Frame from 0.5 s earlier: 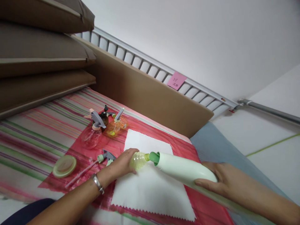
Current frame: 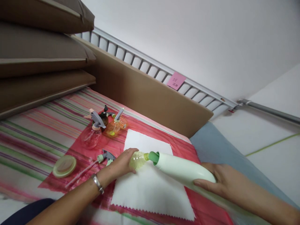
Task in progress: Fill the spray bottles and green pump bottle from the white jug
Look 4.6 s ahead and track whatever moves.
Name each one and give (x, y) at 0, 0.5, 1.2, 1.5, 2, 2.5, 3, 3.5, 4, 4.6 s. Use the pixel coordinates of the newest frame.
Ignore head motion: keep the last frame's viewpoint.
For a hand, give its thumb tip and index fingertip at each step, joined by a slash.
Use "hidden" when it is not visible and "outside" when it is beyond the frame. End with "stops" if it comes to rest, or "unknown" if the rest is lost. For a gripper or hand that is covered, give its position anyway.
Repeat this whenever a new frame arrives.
white detergent jug with green spout: hidden hidden (155, 175) (145, 169) stops
yellow-green ribbed spray bottle: (137, 160) (137, 153) (113, 144) (101, 141) (102, 139) (108, 145) (123, 155) (124, 159) (122, 158) (125, 160)
grey and green spray head with tube: (107, 156) (107, 156) (107, 156) (107, 156) (126, 166) (146, 176) (188, 163) (140, 153) (135, 153) (137, 157)
left hand: (135, 173)/(139, 151) (138, 167)/(137, 145) (117, 156)/(114, 134) (107, 150)/(103, 129) (105, 150)/(102, 129) (111, 156)/(109, 134) (121, 169)/(123, 146) (122, 175)/(124, 149) (121, 174)/(122, 148) (123, 178)/(125, 150)

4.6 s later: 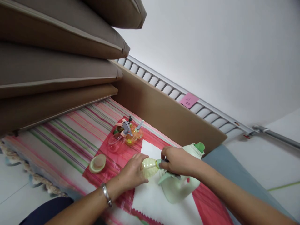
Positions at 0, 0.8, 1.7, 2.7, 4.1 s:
yellow-green ribbed spray bottle: (149, 167) (150, 171) (151, 172) (152, 173) (147, 187)
grey and green spray head with tube: (165, 165) (171, 165) (169, 163) (171, 163) (168, 179)
left hand: (148, 183)/(150, 158) (153, 190)/(152, 160) (155, 190)/(153, 161) (154, 192)/(153, 162) (152, 199)/(158, 177)
right hand: (163, 163)/(163, 163) (166, 168)/(161, 156) (166, 168)/(165, 157) (164, 169)/(163, 160) (198, 194)/(187, 187)

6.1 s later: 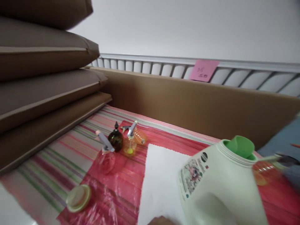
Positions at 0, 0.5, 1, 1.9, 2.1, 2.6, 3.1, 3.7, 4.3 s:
pink spray bottle: (105, 161) (105, 161) (117, 161) (149, 198) (155, 218) (155, 208) (154, 222) outside (150, 217)
grey and pink spray head with tube: (105, 142) (105, 142) (118, 139) (149, 167) (152, 169) (161, 175) (156, 182) (165, 206) (159, 173)

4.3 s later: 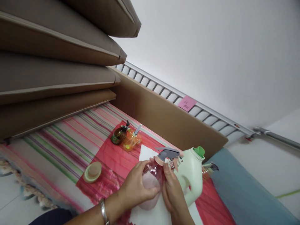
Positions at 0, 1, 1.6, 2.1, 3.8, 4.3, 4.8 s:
white detergent jug with green spout: (187, 174) (187, 174) (187, 174) (187, 174) hidden hidden (219, 222)
pink spray bottle: (151, 184) (148, 174) (136, 159) (146, 169) (153, 177) (151, 179) (151, 180)
grey and pink spray head with tube: (167, 155) (176, 158) (165, 163) (149, 170) hidden (146, 161) (146, 161)
left hand: (155, 187)/(153, 162) (150, 184)/(148, 161) (140, 156)/(133, 144) (147, 171)/(144, 152) (150, 192)/(154, 166) (147, 195)/(154, 168) (147, 194)/(154, 169)
right hand: (166, 163)/(157, 161) (168, 157)/(169, 154) (161, 167)/(159, 165) (150, 172)/(149, 177) unknown

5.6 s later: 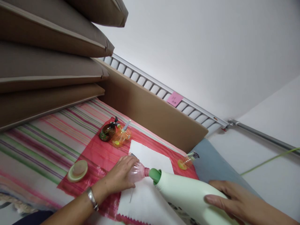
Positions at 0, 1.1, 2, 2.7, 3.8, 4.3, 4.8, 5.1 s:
white detergent jug with green spout: (192, 199) (192, 197) (192, 196) (192, 196) (190, 194) (175, 171) (167, 160) (166, 158)
pink spray bottle: (136, 173) (136, 172) (136, 172) (137, 173) (136, 170) (133, 158) (128, 154) (128, 153)
left hand: (132, 185)/(141, 164) (131, 184)/(141, 164) (131, 184)/(140, 164) (132, 185)/(140, 164) (132, 183)/(137, 160) (135, 168)/(132, 146) (134, 160)/(127, 143) (134, 159)/(127, 142)
right hand: (202, 195)/(209, 207) (200, 191)/(208, 202) (199, 189)/(209, 200) (200, 189)/(208, 199) (200, 187)/(209, 199) unknown

